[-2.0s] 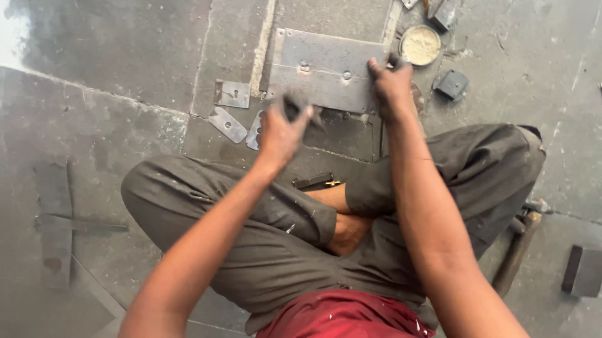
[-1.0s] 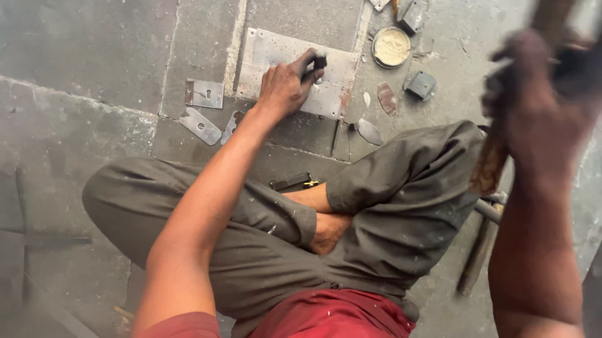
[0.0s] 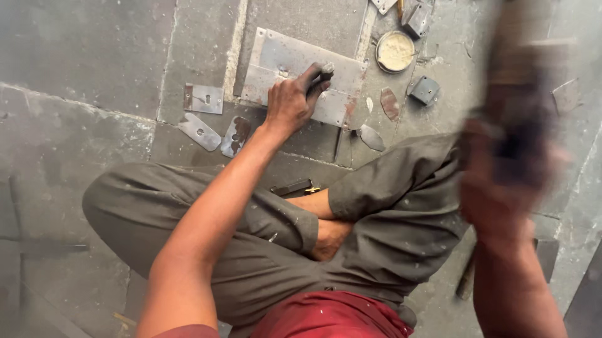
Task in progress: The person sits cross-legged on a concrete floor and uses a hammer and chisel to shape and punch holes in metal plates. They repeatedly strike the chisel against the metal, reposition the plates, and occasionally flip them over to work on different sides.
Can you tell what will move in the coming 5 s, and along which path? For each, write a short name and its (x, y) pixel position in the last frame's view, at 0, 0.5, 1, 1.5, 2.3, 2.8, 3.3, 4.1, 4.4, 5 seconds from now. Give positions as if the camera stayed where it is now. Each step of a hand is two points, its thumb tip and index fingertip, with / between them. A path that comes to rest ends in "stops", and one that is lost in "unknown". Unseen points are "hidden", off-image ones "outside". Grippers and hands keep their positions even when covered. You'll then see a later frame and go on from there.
rusty rectangular metal plate with two holes: (303, 78) (303, 78) (336, 84) (353, 75) (348, 80) (348, 80) (348, 80) (348, 80) (345, 76) (351, 29)
wooden-handled hammer: (513, 80) (426, 95) (411, 80) (432, 77) (447, 111) (516, 139) (506, 91) (408, 94) (415, 84) outside
short dark steel chisel: (324, 75) (310, 64) (275, 13) (330, 50) (329, 69) (329, 63) (323, 63) (318, 71) (310, 63) (346, 16)
left hand: (327, 84)/(324, 71) (314, 71)/(305, 60) (284, 35)/(273, 24) (326, 69)/(319, 51) (333, 80)/(326, 70) (333, 79)/(325, 64) (331, 76)/(321, 66) (329, 81)/(318, 66) (320, 71)/(304, 58) (337, 47)/(331, 38)
right hand: (455, 130)/(481, 98) (397, 113)/(422, 75) (385, 86)/(399, 74) (404, 77)/(418, 74) (425, 124)/(433, 114) (425, 122)/(457, 85) (434, 121)/(478, 75) (405, 124)/(423, 102) (390, 96)/(405, 76) (402, 20)/outside

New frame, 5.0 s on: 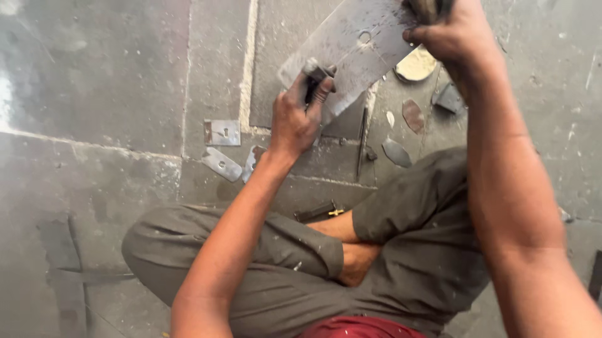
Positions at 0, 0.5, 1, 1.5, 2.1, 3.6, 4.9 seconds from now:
rusty rectangular metal plate with two holes: (348, 54) (312, 63) (317, 73) (307, 79) (307, 79) (277, 86) (284, 79)
wooden-handled hammer: (428, 9) (411, 27) (392, 93) (444, 99) (409, 125) (338, 150) (365, 171)
short dark steel chisel: (316, 77) (291, 86) (297, 104) (329, 82) (314, 83) (298, 178) (298, 178)
left hand: (328, 83)/(325, 70) (296, 78)/(301, 84) (321, 111)/(313, 111) (338, 94)/(332, 81) (322, 90)/(317, 80) (263, 96)/(258, 97) (270, 121)/(265, 109)
right hand: (408, 37)/(417, 3) (376, 29)/outside (369, 101)/(397, 74) (418, 115)/(446, 86) (386, 143)/(410, 112) (342, 178)/(344, 139) (371, 137)/(354, 148)

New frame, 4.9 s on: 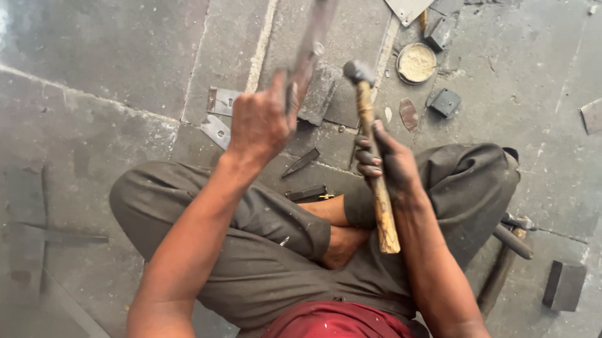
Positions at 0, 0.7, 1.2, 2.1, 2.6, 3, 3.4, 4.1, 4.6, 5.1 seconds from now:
rusty rectangular metal plate with two holes: (309, 58) (314, 59) (299, 82) (316, 95) (302, 74) (307, 75) (307, 75) (310, 72) (311, 72) (313, 68)
wooden-handled hammer: (373, 150) (423, 115) (383, 124) (407, 138) (373, 136) (392, 74) (393, 60) (362, 68) (349, 80) (348, 82)
left hand: (294, 89)/(290, 80) (290, 94)/(292, 89) (289, 82)/(280, 86) (304, 108)/(287, 120) (286, 75)/(270, 74) (291, 73)/(270, 72) (289, 76)/(269, 72) (293, 74)/(272, 73) (296, 73)/(273, 72) (295, 64)/(275, 66)
right hand: (382, 118)/(366, 127) (404, 138)/(438, 98) (372, 138)/(387, 103) (392, 138)/(425, 103) (366, 151)/(386, 119) (379, 96)/(384, 61) (380, 90)/(386, 54) (365, 99)/(364, 65) (355, 106)/(350, 71) (354, 100)/(351, 63)

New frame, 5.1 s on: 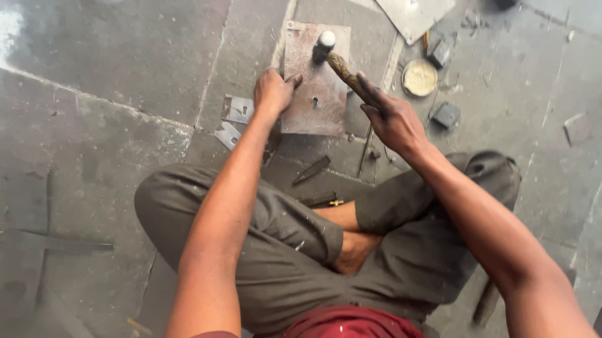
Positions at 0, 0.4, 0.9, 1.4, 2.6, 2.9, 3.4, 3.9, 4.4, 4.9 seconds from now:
rusty rectangular metal plate with two holes: (315, 79) (312, 49) (311, 46) (308, 44) (308, 44) (308, 42) (302, 38) (307, 54) (313, 47) (313, 52)
wooden-handled hammer: (360, 88) (401, 75) (349, 87) (361, 78) (352, 89) (361, 94) (361, 99) (416, 66) (367, 77) (359, 90)
left hand: (300, 73)/(279, 75) (294, 51)/(275, 51) (292, 48)/(277, 49) (292, 49)/(276, 48) (289, 48)/(272, 50) (291, 47)/(275, 53) (288, 44)/(272, 48) (328, 93)/(316, 63) (300, 71)/(281, 72) (302, 76)/(290, 79)
right hand: (365, 106)/(365, 70) (397, 101)/(426, 63) (364, 108)/(358, 75) (368, 111)/(370, 75) (363, 117)/(361, 84) (363, 117)/(362, 83) (364, 115)/(366, 81) (400, 88)/(427, 50) (369, 103)/(369, 68) (373, 113)/(365, 80)

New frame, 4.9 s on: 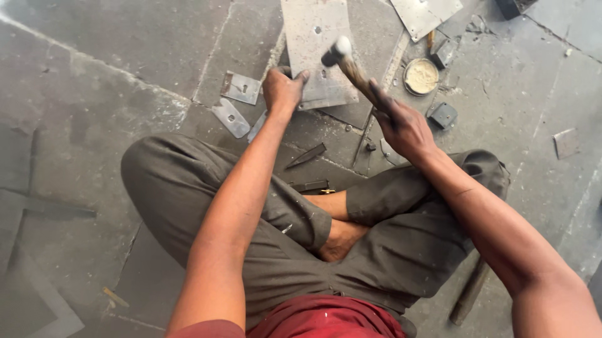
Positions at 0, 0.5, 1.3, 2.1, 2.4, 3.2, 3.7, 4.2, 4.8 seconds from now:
rusty rectangular metal plate with two holes: (319, 51) (327, 83) (232, 28) (201, 51) stops
light grey rectangular metal plate: (423, 12) (423, 12) (423, 12) hidden hidden (368, 38) (342, 45) stops
wooden-handled hammer: (367, 89) (374, 76) (394, 78) (401, 76) (401, 76) (401, 76) (396, 101) outside (543, 37)
short dark steel chisel: (307, 155) (307, 155) (307, 155) (307, 155) (323, 145) (384, 1) (361, 22) (360, 26) (361, 30)
left hand: (307, 73)/(294, 75) (314, 103)/(298, 101) (237, 58)/(235, 60) (323, 82)/(316, 82) (319, 146)/(317, 147) (403, 3)/outside (369, 27)/(358, 2) (364, 36)/(358, 18) (364, 38)/(358, 25)
right hand: (376, 114)/(372, 81) (377, 99)/(379, 65) (388, 92)/(402, 72) unknown

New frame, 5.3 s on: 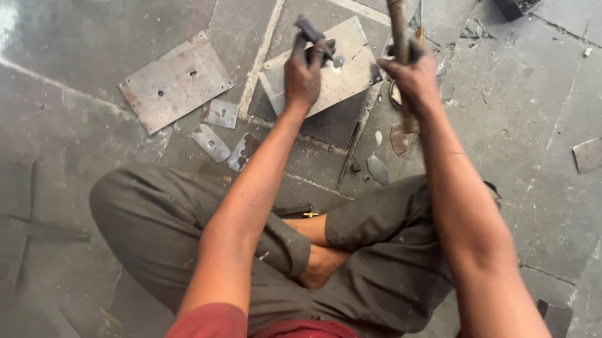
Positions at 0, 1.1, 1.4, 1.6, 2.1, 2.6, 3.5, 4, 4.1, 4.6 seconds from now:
light grey rectangular metal plate: (320, 68) (358, 50) (358, 50) (358, 50) (358, 50) (358, 50) (355, 50) (357, 42) (363, 37) (284, 70)
wooden-handled hammer: (402, 47) (536, 63) (434, 74) (593, 107) (467, 62) (400, 69) (438, 44) (452, 75) (461, 90) (361, 132)
short dark steel chisel: (315, 39) (333, 47) (332, 44) (333, 47) (333, 41) (332, 46) (316, 45) (324, 192) stops
left hand: (319, 41)/(320, 35) (340, 53)/(332, 41) (338, 50)/(333, 43) (339, 52)/(334, 40) (342, 49)/(335, 37) (341, 46)/(333, 38) (318, 47)/(315, 37) (339, 81)/(339, 59) (333, 68)/(336, 47) (270, 58)/(271, 70)
right hand: (377, 58)/(388, 45) (473, 80)/(515, 55) (425, 104)/(447, 99) (520, 88)/(551, 87) (441, 85)/(469, 90) (406, 100)/(425, 94) (412, 51)/(427, 31) (425, 33)/(439, 13) (437, 51)/(441, 36) (361, 163)/(377, 121)

